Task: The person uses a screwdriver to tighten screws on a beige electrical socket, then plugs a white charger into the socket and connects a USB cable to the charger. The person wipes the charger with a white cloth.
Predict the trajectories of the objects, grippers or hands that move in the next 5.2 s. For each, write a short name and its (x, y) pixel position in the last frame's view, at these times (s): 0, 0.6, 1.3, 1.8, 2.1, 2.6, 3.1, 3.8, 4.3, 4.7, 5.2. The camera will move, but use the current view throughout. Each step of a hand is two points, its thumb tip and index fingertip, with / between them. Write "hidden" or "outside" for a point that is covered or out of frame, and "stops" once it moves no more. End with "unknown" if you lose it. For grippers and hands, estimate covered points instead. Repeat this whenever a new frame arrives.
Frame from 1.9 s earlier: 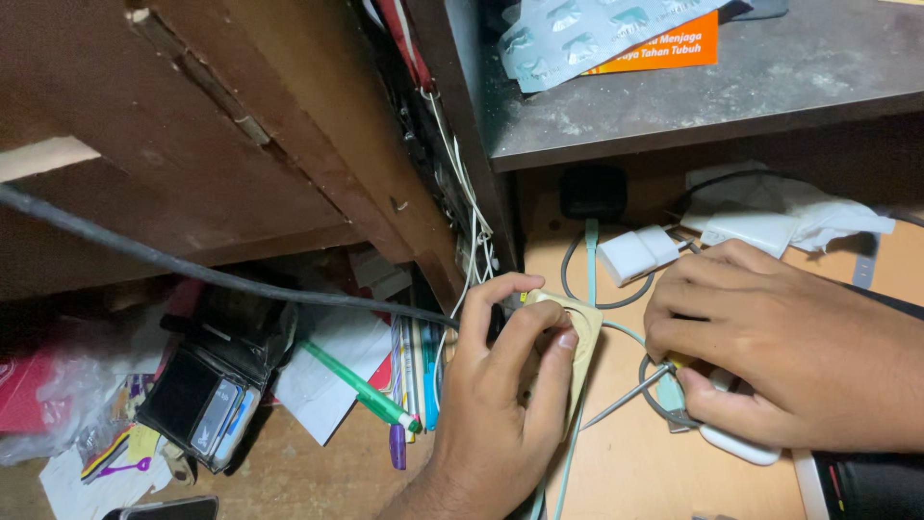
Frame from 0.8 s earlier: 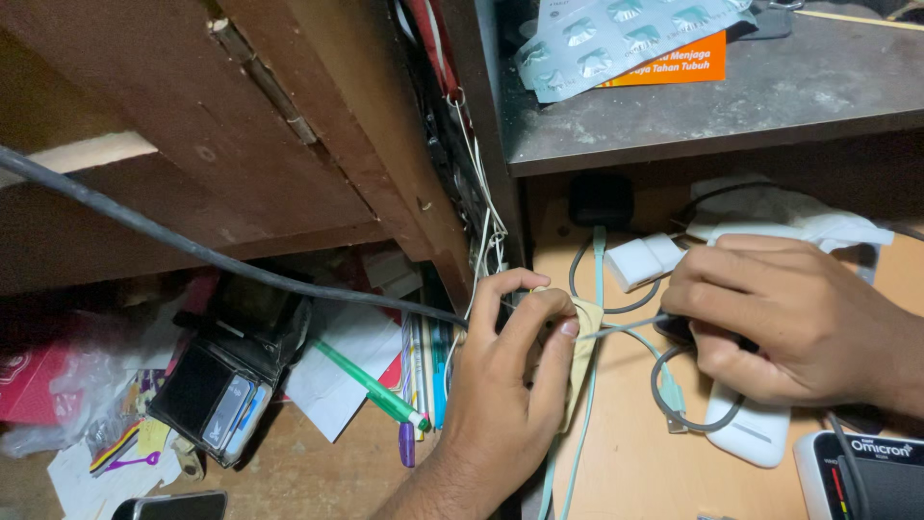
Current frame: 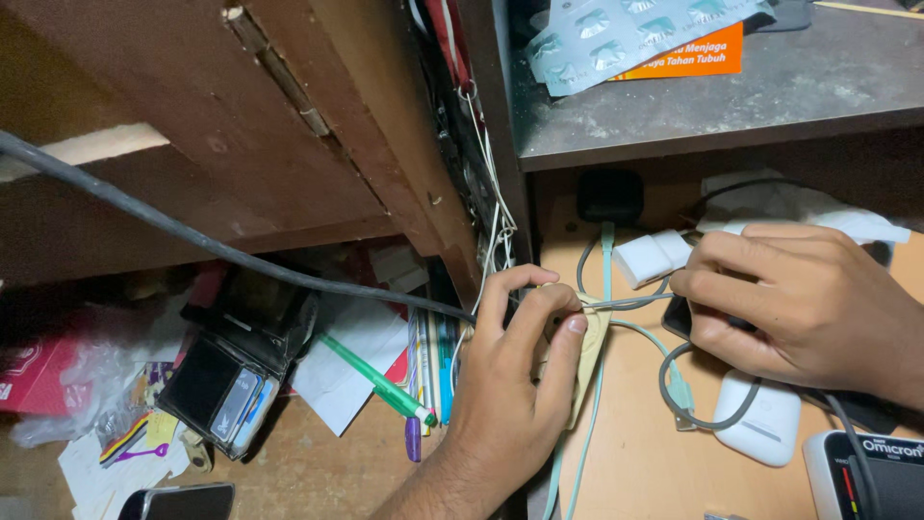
yellow-handled screwdriver: (674, 295) (674, 289) (672, 282) (677, 288) (662, 273) (633, 308) (685, 286) (699, 290) (698, 299) (690, 310) (653, 296)
right hand: (696, 324)/(695, 293) (692, 321)/(690, 293) (681, 308)/(679, 275) (678, 313)/(654, 264) (686, 309)/(659, 293) (652, 387)/(599, 336) (685, 318)/(707, 242) (707, 312)/(756, 243) (704, 318)/(727, 250) (695, 336)/(722, 256) (628, 315)/(665, 235)

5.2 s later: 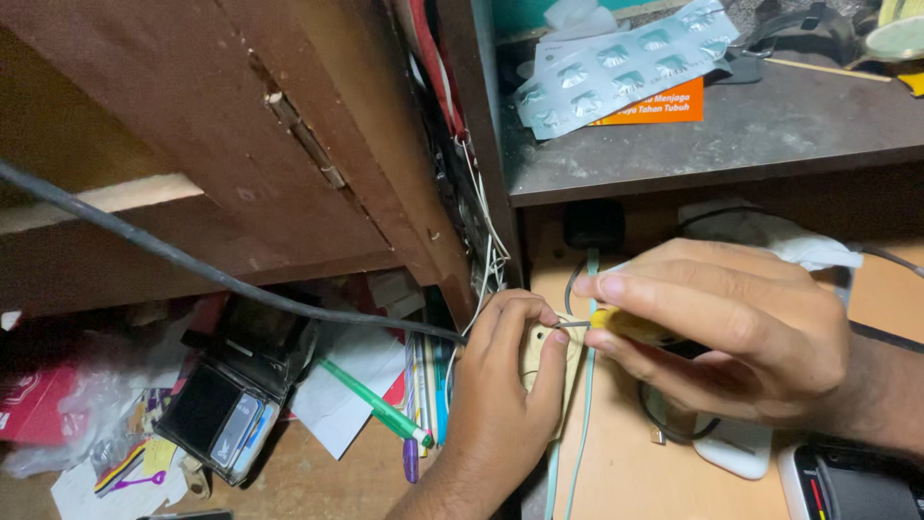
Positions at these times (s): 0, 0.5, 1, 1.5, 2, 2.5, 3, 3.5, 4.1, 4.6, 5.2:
yellow-handled screwdriver: (618, 322) (616, 322) (625, 333) (613, 320) (610, 315) (608, 303) (610, 316) (598, 329) (605, 316) (609, 311) (598, 337)
left hand: (558, 336)/(544, 320) (558, 331)/(549, 320) (556, 332)/(551, 321) (558, 332)/(541, 320) (556, 329)/(543, 318) (561, 331)/(544, 323) (559, 334)/(543, 322) (559, 334)/(540, 320) (586, 352)/(542, 320) stops
right hand: (599, 338)/(624, 269) (646, 352)/(628, 286) (631, 357)/(623, 296) (656, 339)/(642, 300) (642, 355)/(647, 306) (615, 327)/(642, 267) (619, 354)/(643, 289) (604, 359)/(643, 326) (619, 353)/(622, 313) (621, 333)/(658, 290) (600, 370)/(621, 336)

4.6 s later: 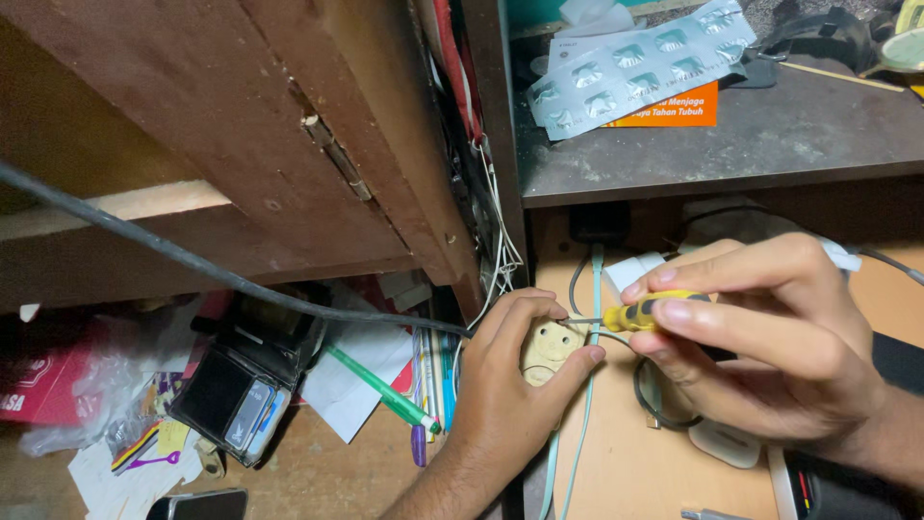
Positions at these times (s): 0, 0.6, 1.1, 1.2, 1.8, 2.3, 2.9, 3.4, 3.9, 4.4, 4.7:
yellow-handled screwdriver: (628, 316) (616, 342) (617, 337) (614, 337) (619, 323) (619, 322) (611, 318) (618, 306) (608, 324) stops
right hand: (638, 338)/(679, 299) (614, 373)/(641, 343) (626, 366)/(636, 340) (636, 379)/(653, 343) (645, 346)/(669, 301) (647, 353)/(678, 302) (620, 347)/(646, 301) (638, 328)/(657, 271) (632, 355)/(644, 316) (663, 356)/(643, 314) (609, 360)/(625, 318)

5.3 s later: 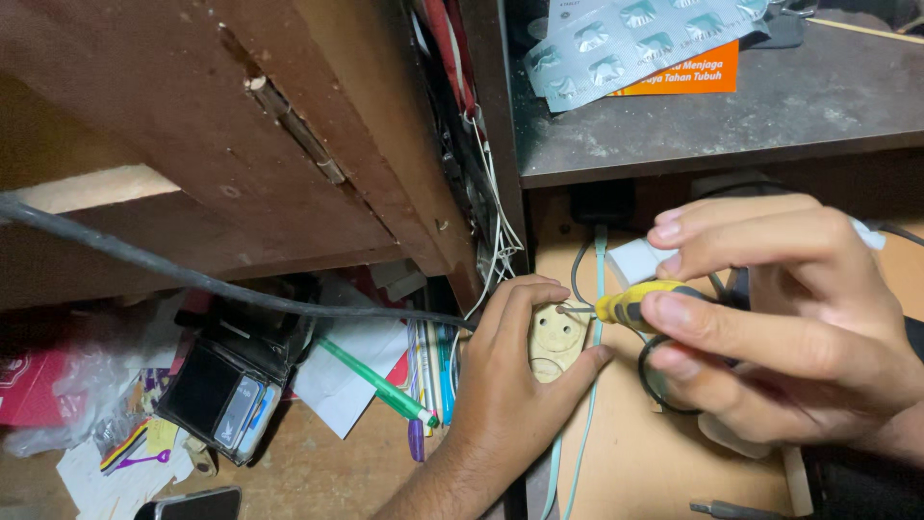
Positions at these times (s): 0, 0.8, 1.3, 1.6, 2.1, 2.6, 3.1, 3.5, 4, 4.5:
yellow-handled screwdriver: (621, 308) (624, 316) (611, 302) (621, 291) (630, 281) (625, 298) (617, 314) (620, 310) (617, 307) (633, 309)
right hand: (643, 339)/(670, 295) (638, 350)/(660, 311) (650, 341)/(644, 297) (655, 304)/(662, 249) (685, 280)/(677, 230) (680, 299)/(666, 257) (663, 345)/(662, 299) (674, 338)/(664, 294) (667, 313)/(669, 276) (661, 327)/(703, 281)

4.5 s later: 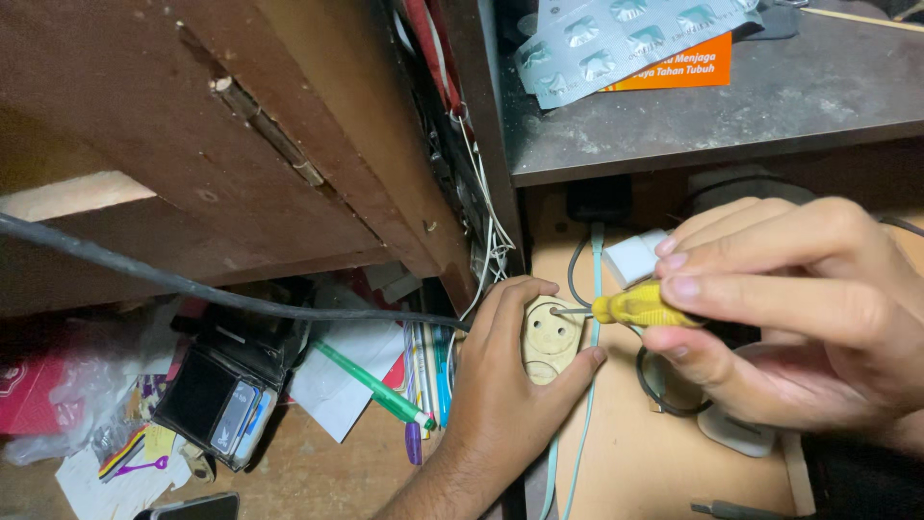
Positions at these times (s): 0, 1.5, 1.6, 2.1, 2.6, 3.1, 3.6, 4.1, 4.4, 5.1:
yellow-handled screwdriver: (625, 308) (615, 321) (617, 316) (616, 313) (613, 309) (605, 315) (609, 319) (602, 321) (608, 318) (622, 290)
right hand: (654, 326)/(695, 278) (612, 357)/(632, 298) (627, 355)/(642, 283) (620, 349)/(643, 298) (623, 348)/(639, 309) (613, 361)/(620, 319) (617, 359)/(617, 295) (634, 359)/(599, 293) (622, 365)/(627, 288) (653, 305)/(639, 225)

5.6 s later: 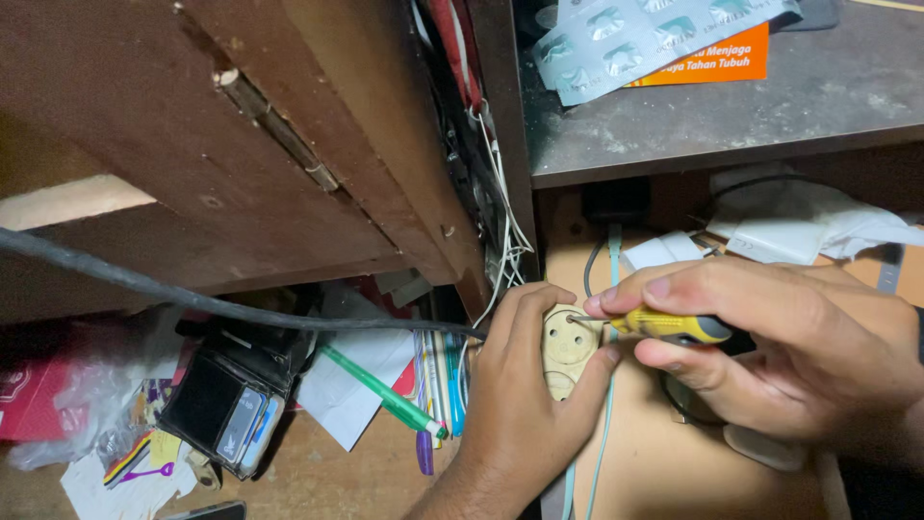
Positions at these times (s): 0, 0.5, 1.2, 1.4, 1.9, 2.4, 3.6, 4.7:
yellow-handled screwdriver: (641, 324) (642, 342) (668, 315) hidden hidden hidden (701, 360) outside
beige electrical socket: (566, 364) (564, 370) (563, 370) (563, 369) (560, 369) (561, 369) (562, 366) (588, 383)
left hand: (606, 352)/(567, 299) (612, 361)/(569, 303) (590, 364)/(583, 315) (605, 352)/(577, 300) (596, 347)/(566, 302) (592, 349)/(566, 303) (601, 351)/(561, 289) (653, 394)/(603, 302)
right hand: (653, 361)/(663, 281) (683, 380)/(680, 310) (583, 340)/(658, 385) (587, 309)/(665, 380) (625, 250)/(659, 353) (630, 238)/(654, 348) (708, 408)/(678, 330) outside

